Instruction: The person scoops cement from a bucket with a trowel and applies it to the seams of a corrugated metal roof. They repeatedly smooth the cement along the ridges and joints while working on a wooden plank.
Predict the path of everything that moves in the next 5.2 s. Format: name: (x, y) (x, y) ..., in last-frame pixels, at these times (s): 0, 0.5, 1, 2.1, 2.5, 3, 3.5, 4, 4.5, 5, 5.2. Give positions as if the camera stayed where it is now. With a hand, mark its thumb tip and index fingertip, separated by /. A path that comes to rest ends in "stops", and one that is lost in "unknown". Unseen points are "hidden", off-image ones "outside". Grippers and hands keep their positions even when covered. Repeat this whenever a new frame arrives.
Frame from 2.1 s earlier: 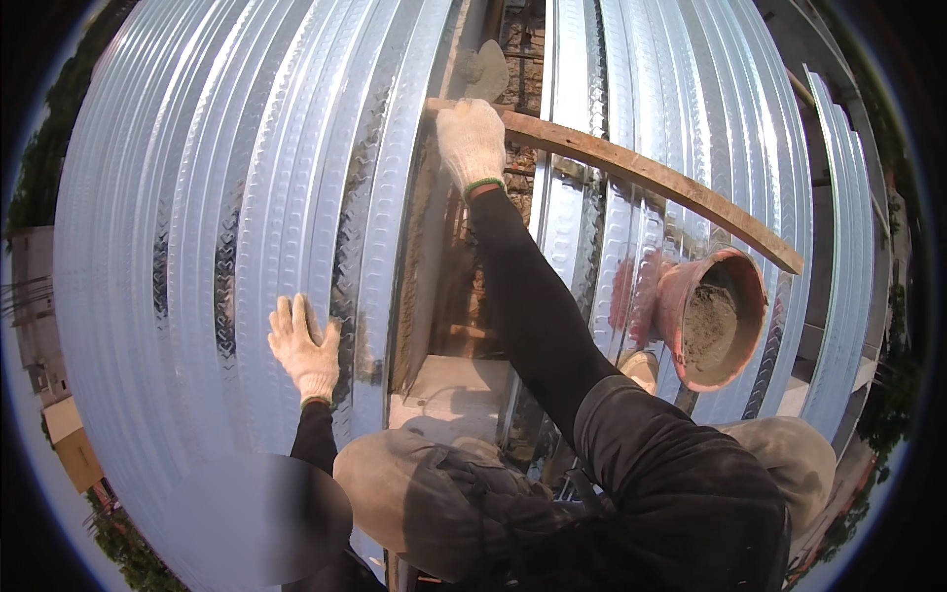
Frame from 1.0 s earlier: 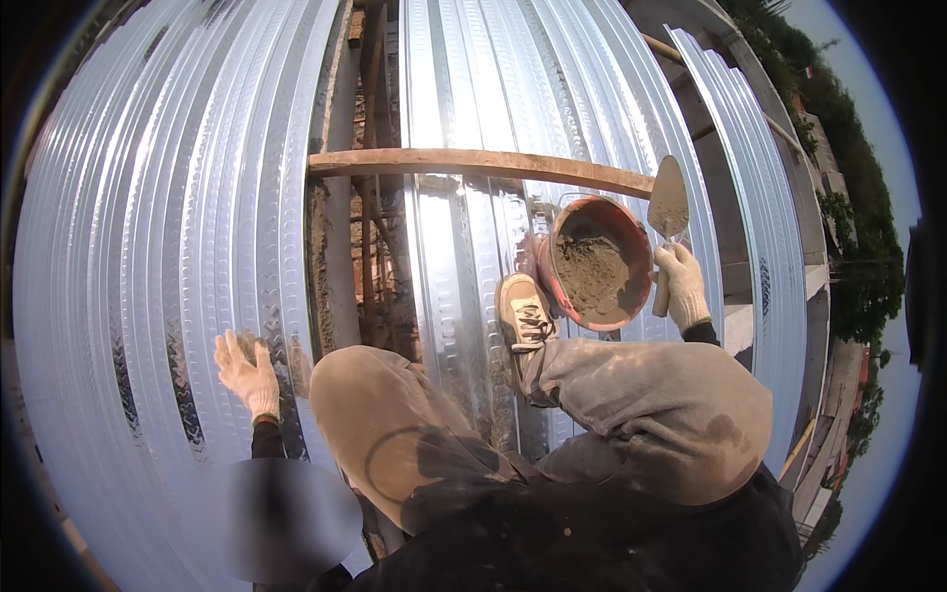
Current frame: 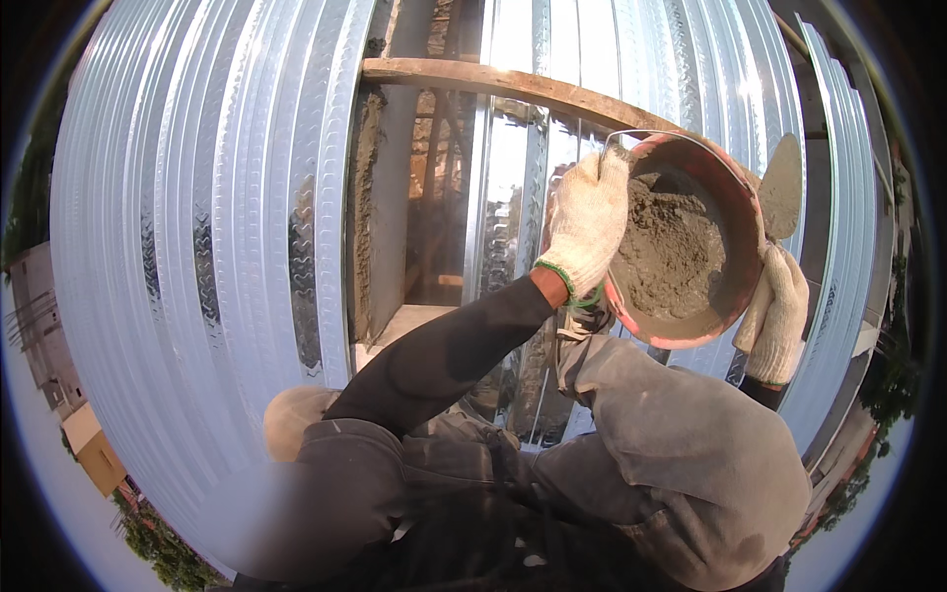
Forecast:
red plastic cement bucket: (679, 240) (504, 138) (255, 198) (241, 220) (230, 227) (227, 214) (231, 214) (232, 234) stops
wooden-handled steel trowel: (774, 225) (623, 96) (490, 110) (281, 200) (231, 225) (270, 211) (253, 208) (327, 72) (421, 1) (390, 17) (391, 19)
left hand: (614, 153)/(618, 180) (377, 58)/(407, 68) (154, 203)/(176, 196) (163, 227)/(182, 217) (155, 236)/(175, 229) (155, 224)/(177, 223) (151, 233)/(173, 230) (148, 257)/(171, 252) stops
right hand: (776, 251)/(759, 244) (626, 139)/(608, 137) (513, 167)/(526, 181) (290, 176)/(293, 166) (277, 238)/(283, 224) (295, 213)/(313, 197) (277, 226)/(310, 225) (358, 80)/(380, 102) (410, 18)/(414, 34) (370, 43)/(375, 50) (364, 52)/(370, 56)

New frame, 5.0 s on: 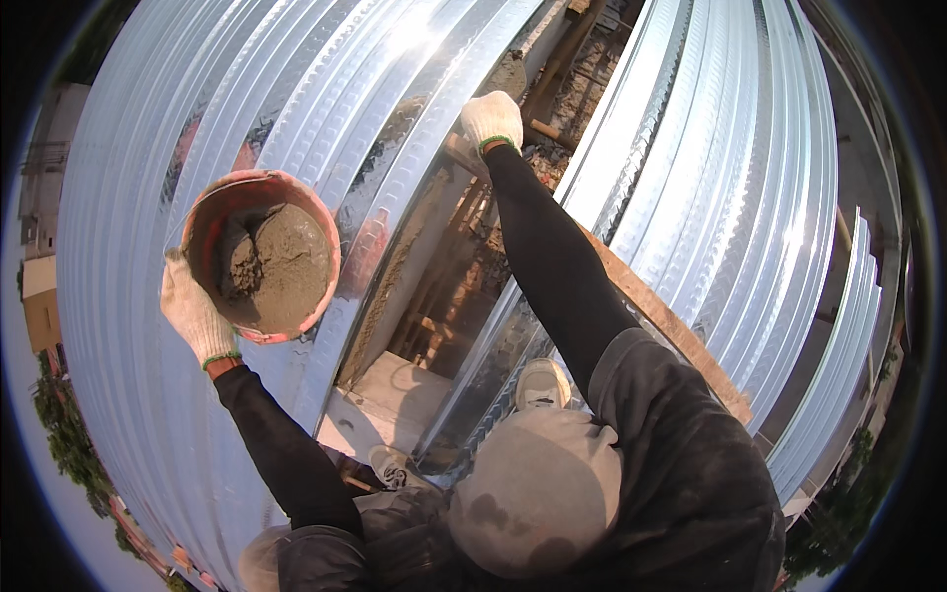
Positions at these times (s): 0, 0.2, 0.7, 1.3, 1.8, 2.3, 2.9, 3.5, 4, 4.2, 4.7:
red plastic cement bucket: (260, 256) (263, 254) (268, 248) (275, 241) (273, 250) (268, 248) (268, 247) (267, 248) (264, 250) stops
wooden-handled steel trowel: (500, 89) (500, 91) (517, 99) (308, 228) (306, 244) (296, 280) (433, 152) (532, 90) (544, 54) (528, 52) (523, 69)
left hand: (172, 251)/(196, 250) (173, 246)/(198, 244) (180, 239)/(203, 234) (190, 229)/(211, 225) (188, 230)/(214, 223) (182, 232)/(206, 226) (178, 239)/(201, 235) (177, 242)/(201, 238) (171, 257)/(195, 251) stops
right hand: (470, 107)/(471, 114) (460, 114)/(463, 118) (472, 139)/(480, 133) (357, 247)/(344, 234) (349, 265)/(356, 248) (316, 297)/(344, 305) (452, 194)/(457, 222) (525, 95)/(516, 106) (501, 73)/(506, 82) (496, 79)/(505, 78) (483, 96)/(494, 95)

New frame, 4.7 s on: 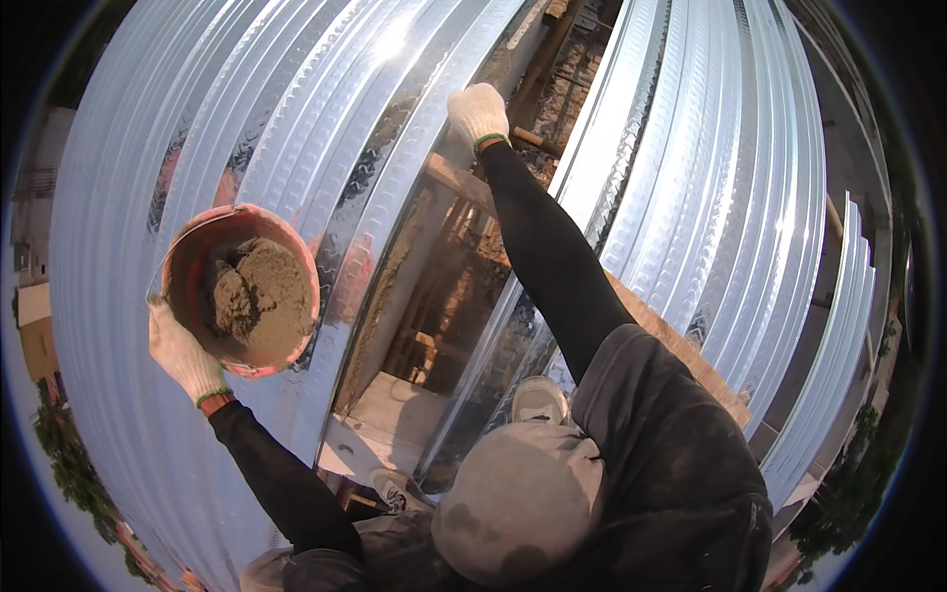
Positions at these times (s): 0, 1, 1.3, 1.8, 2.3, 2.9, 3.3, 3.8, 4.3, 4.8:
wooden-handled steel trowel: (494, 81) (478, 93) (519, 88) (514, 118) (479, 125) (295, 222) (293, 285) (294, 292) (539, 144) (530, 125)
left hand: (153, 298)/(176, 291) (153, 298)/(174, 292) (154, 294)/(176, 290) (153, 297)/(174, 293) (159, 288)/(183, 283) (171, 270)/(193, 268) (170, 268)/(191, 269) (158, 278)/(182, 271) (157, 283)/(179, 276) (157, 287)/(179, 280)
right hand: (456, 112)/(466, 110) (422, 137)/(432, 128) (458, 114)/(464, 114) (462, 153)/(471, 143) (447, 167)/(452, 161) (344, 257)/(345, 235) (319, 299)/(346, 298) (346, 306)/(353, 317) (496, 182)/(501, 181) (534, 172)/(540, 169)

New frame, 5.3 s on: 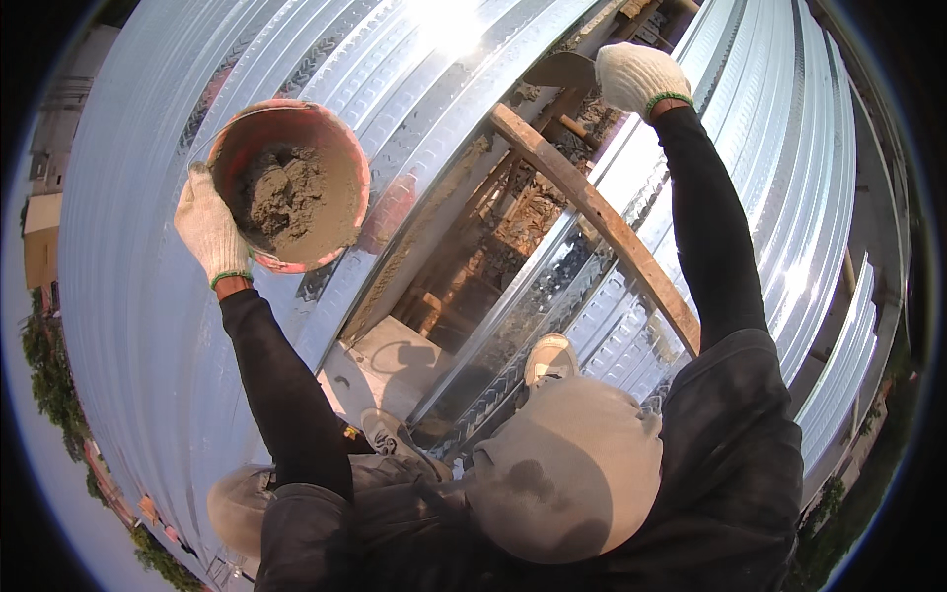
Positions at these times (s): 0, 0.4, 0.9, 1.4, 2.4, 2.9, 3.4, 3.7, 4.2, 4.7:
red plastic cement bucket: (289, 185) (304, 174) (302, 181) (297, 179) (306, 174) (304, 172) (308, 174) (315, 168) (301, 168) (286, 172)
wooden-handled steel trowel: (577, 71) (343, 117) (338, 186) (343, 209) (641, 41) (389, 121) (355, 138) (347, 203) (325, 199) (538, 64)
left hand: (203, 158)/(225, 165) (217, 141)/(238, 148) (218, 146)/(238, 154) (210, 145)/(233, 147) (212, 158)/(236, 162) (218, 133)/(238, 141) (228, 131)/(249, 139) (242, 116)/(261, 117) (215, 140)/(237, 134) (196, 156)/(223, 153)
right hand: (617, 90)/(618, 73) (388, 139)/(390, 127) (377, 209)/(381, 191) (386, 227)/(393, 242) (600, 44)/(598, 47) (437, 162)/(440, 147) (404, 165)/(405, 155) (375, 219)/(392, 211) (363, 222)/(388, 229) (572, 118)/(574, 141)

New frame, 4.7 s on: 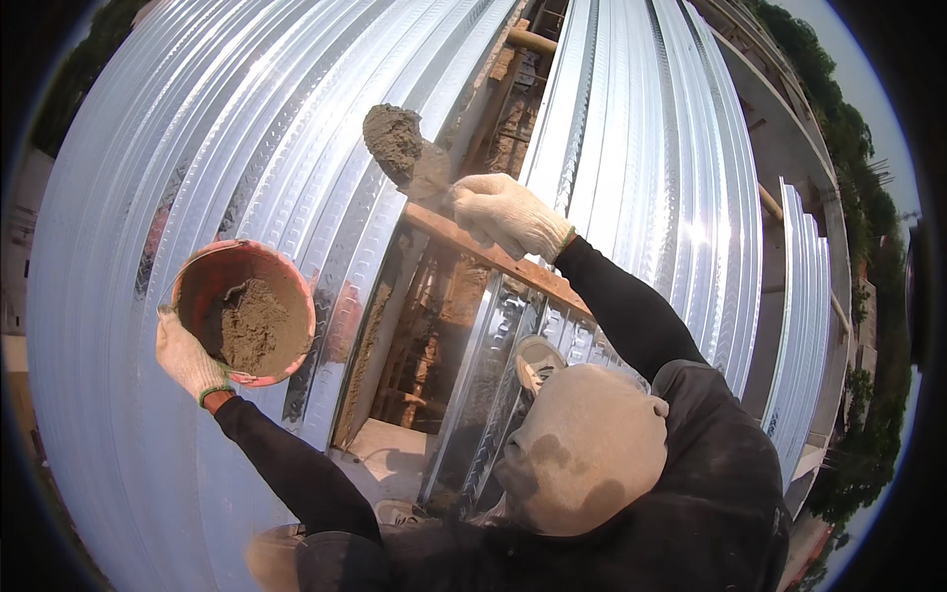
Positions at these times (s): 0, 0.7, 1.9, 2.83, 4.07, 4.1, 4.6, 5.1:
red plastic cement bucket: (244, 312) (235, 332) (237, 331) (236, 333) (243, 335) (246, 328) (260, 301) (270, 309)
wooden-handled steel trowel: (422, 169) (483, 78) (479, 58) (463, 63) (497, 98) (497, 88) (266, 274) (265, 320)
left hand: (164, 307)/(185, 303) (159, 336)/(176, 338) (160, 332)/(180, 337) (159, 332)/(180, 340) (168, 326)/(187, 332) (169, 321)/(189, 328) (186, 281)/(200, 297) (178, 295)/(190, 305)
right hand: (460, 204)/(468, 222) (462, 103)/(466, 106) (484, 58)/(481, 67) (459, 66)/(447, 73) (467, 117)/(465, 122) (470, 116)/(469, 122) (305, 272)/(294, 261) (295, 309)/(284, 303)

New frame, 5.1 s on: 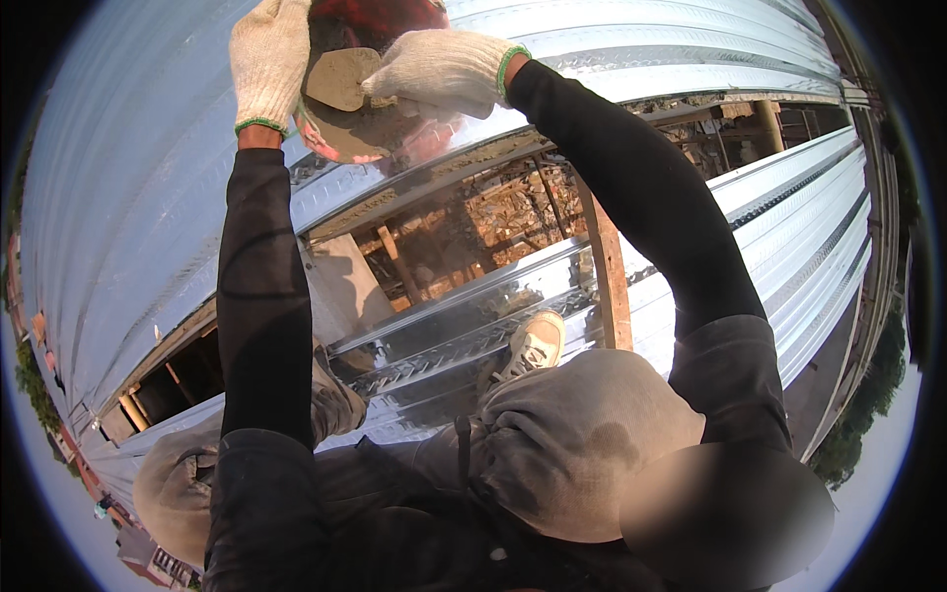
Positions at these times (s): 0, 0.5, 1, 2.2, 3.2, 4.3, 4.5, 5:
red plastic cement bucket: (373, 77) (380, 72) (361, 61) (311, 70) (329, 62) (309, 72) (314, 71) (330, 66)
wooden-handled steel trowel: (355, 81) (397, 78) (384, 99) (708, 136) (742, 206) (718, 114) (699, 107) (644, 124)
left hand: outside/(296, 8) outside outside/(296, 9) (234, 11)/(252, 26) outside/(272, 13) (232, 17)/(249, 33) (241, 14)/(253, 32) (258, 4)/(272, 20)
right hand: (395, 97)/(389, 83) (437, 97)/(436, 87) (421, 128)/(421, 149) (678, 119)/(672, 122) (733, 192)/(722, 189) (707, 114)/(696, 110) (703, 119)/(686, 108) (649, 137)/(626, 126)

